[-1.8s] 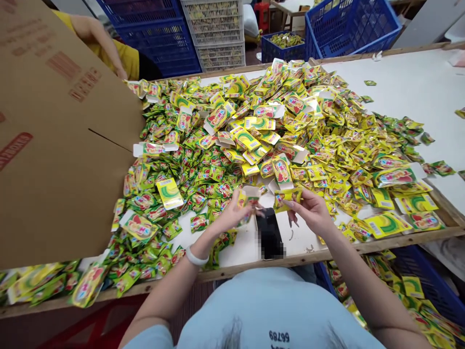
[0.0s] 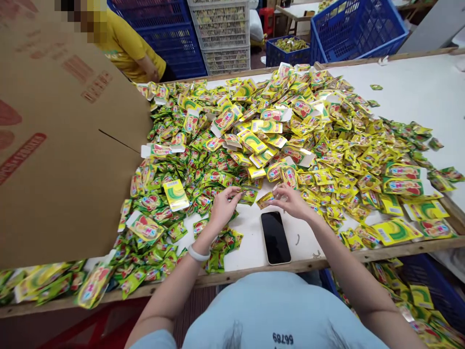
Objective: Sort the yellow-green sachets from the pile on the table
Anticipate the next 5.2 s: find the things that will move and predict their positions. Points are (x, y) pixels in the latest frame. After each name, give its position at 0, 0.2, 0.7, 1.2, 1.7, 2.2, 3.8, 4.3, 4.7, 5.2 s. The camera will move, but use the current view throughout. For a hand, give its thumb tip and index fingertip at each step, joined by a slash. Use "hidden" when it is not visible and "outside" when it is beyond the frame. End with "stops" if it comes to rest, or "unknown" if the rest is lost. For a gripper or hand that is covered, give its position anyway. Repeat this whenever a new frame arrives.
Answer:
small yellow carton: (289, 176) (289, 176) (294, 180) (280, 193) (280, 219) (285, 230) hidden hidden hidden hidden
green sachet: (246, 196) (264, 205) hidden hidden hidden hidden hidden hidden hidden hidden
yellow sachet: (266, 201) (269, 210) (314, 231) (331, 213) (297, 205) hidden hidden hidden hidden hidden
small yellow carton: hidden hidden hidden (282, 168) (282, 168) (282, 168) (288, 167) (283, 180) (291, 214) (293, 222)
small stack of yellow-green sachets: hidden hidden hidden hidden hidden hidden (321, 212) (338, 199) (295, 199) hidden
left hand: (245, 195)/(245, 193) (262, 202)/(265, 203) (289, 187)/(304, 185) (284, 212)/(275, 197) (297, 238)/(290, 221) (298, 252)/(292, 210) (285, 168)/(282, 160) (288, 187)/(285, 182) (305, 233)/(296, 212) (300, 247)/(295, 203)
right hand: (268, 201)/(272, 200) (270, 212)/(277, 212) (318, 233)/(312, 232) (328, 214)/(325, 215) (297, 209)/(292, 212) (295, 236)/(288, 240) (318, 211)/(315, 211) (332, 203)/(332, 199) (296, 202)/(290, 198) (306, 221)/(299, 230)

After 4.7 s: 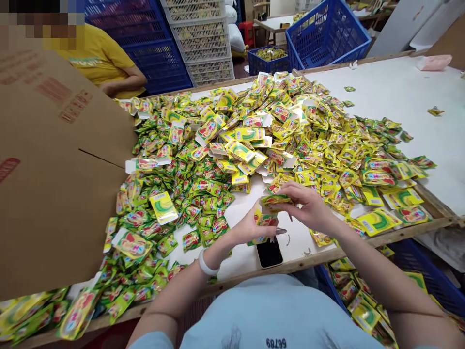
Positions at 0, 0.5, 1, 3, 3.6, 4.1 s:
small yellow carton: (266, 217) (269, 224) hidden (437, 142) stops
small yellow carton: hidden hidden hidden (276, 192) (254, 212) (262, 230)
small stack of yellow-green sachets: hidden hidden hidden (298, 202) (305, 202) (270, 222)
left hand: (286, 233)/(279, 214) (285, 247)/(280, 205) (264, 213)/(264, 197) (262, 192)/(267, 181) (271, 220)/(269, 215) (281, 248)/(275, 227)
right hand: (275, 205)/(270, 201) (287, 222)/(283, 231) unknown

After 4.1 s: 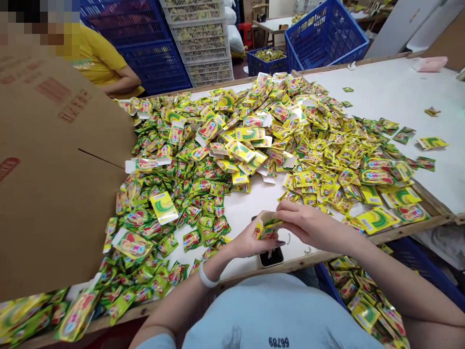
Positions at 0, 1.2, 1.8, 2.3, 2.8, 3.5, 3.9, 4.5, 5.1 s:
small yellow carton: (264, 229) (457, 148) hidden hidden hidden hidden hidden hidden hidden
green sachet: hidden (208, 188) (248, 197) (268, 200) hidden hidden hidden hidden hidden
yellow sachet: hidden hidden (284, 189) (269, 206) (289, 210) (291, 215) (274, 196) (266, 229) hidden
small yellow carton: hidden hidden hidden hidden (230, 169) (217, 186) (239, 218) (256, 234) (270, 255)
left hand: (284, 247)/(277, 226) (217, 194)/(214, 182) (246, 202)/(249, 198) (269, 210)/(271, 202) (229, 166)/(214, 159) (220, 196)/(209, 181) (253, 225)/(252, 223) (275, 253)/(271, 234) (283, 278)/(284, 241)
right hand: (283, 223)/(274, 228) (378, 135)/(396, 138) (290, 184)/(291, 191) (271, 206)/(277, 195) (291, 209)/(291, 211) (294, 218)/(289, 218) (273, 196)/(272, 194) (270, 230)/(259, 229) (275, 260)/(271, 269)

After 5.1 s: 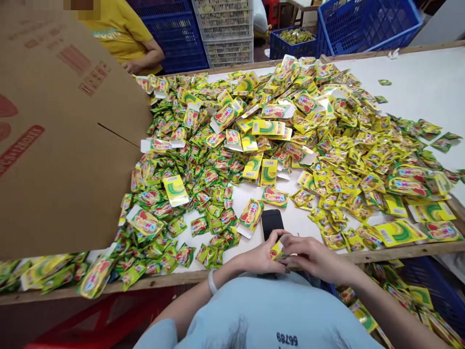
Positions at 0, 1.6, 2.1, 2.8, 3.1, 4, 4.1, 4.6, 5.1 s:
small yellow carton: (250, 217) (250, 217) (250, 217) (252, 210) (255, 216) (267, 237) (266, 236) (407, 162) hidden
small stack of yellow-green sachets: hidden (263, 226) (285, 237) (281, 220) (270, 218) hidden hidden hidden hidden
green sachet: hidden hidden hidden hidden hidden hidden hidden (221, 201) (252, 210)
left hand: (288, 274)/(292, 238) (254, 230)/(255, 215) (280, 248)/(279, 238) (249, 230)/(243, 204) unknown
right hand: (283, 257)/(278, 265) (265, 230)/(266, 226) (295, 243)/(288, 235) (282, 216)/(276, 219) (276, 212)/(271, 215) (280, 230)/(271, 235) (278, 235)/(269, 240) (357, 190)/(361, 176) (309, 200)/(306, 197)

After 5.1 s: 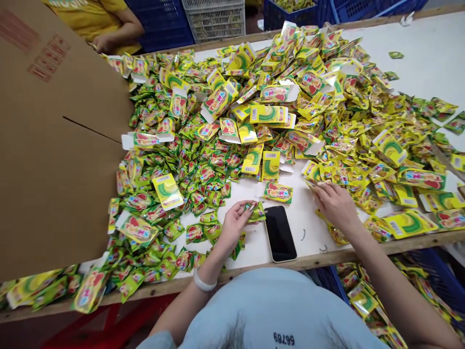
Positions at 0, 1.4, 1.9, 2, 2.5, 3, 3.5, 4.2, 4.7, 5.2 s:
small yellow carton: (277, 192) (280, 201) (262, 211) (270, 220) (269, 228) (273, 234) (281, 234) (461, 162) stops
yellow sachet: (314, 185) (302, 211) (307, 203) (292, 204) (287, 222) hidden hidden hidden hidden hidden
green sachet: hidden hidden hidden hidden hidden hidden hidden (231, 189) (234, 194) (260, 203)
yellow sachet: hidden hidden hidden hidden hidden hidden hidden (327, 175) (315, 181) (269, 201)
left hand: (255, 208)/(254, 203) (278, 202)/(277, 197) (283, 222)/(276, 207) (292, 236)/(282, 221) (288, 249)/(282, 206) (287, 258)/(288, 220) (290, 247)/(290, 227) (232, 208)/(233, 193) (232, 195)/(233, 193) (265, 206)/(263, 205)
right hand: (316, 195)/(312, 192) (300, 215)/(293, 206) (305, 210)/(302, 199) (295, 211)/(291, 200) (288, 226)/(276, 223) (289, 234)/(284, 243) (290, 236)/(285, 241) (313, 182)/(326, 168) (313, 187)/(308, 188) (268, 198)/(275, 186)

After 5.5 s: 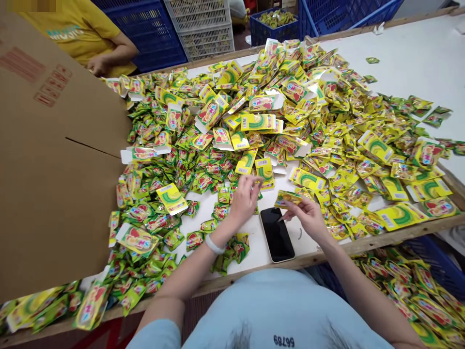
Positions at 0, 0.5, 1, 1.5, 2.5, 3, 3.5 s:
small yellow carton: (264, 173) (276, 182) (279, 213) (284, 219) (285, 244) (435, 135) hidden
yellow sachet: (288, 201) (320, 196) (288, 205) (292, 215) hidden hidden hidden
left hand: (259, 187)/(266, 183) (282, 194)/(285, 181) (291, 227)/(287, 197) (294, 234)/(292, 205) (299, 266)/(293, 226) (255, 198)/(261, 189) (270, 196)/(277, 193)
right hand: (285, 205)/(283, 204) (320, 196)/(318, 193) (296, 208)/(289, 210) (297, 219)/(287, 216) (295, 250)/(290, 258) (313, 204)/(303, 191) (278, 197)/(278, 202)

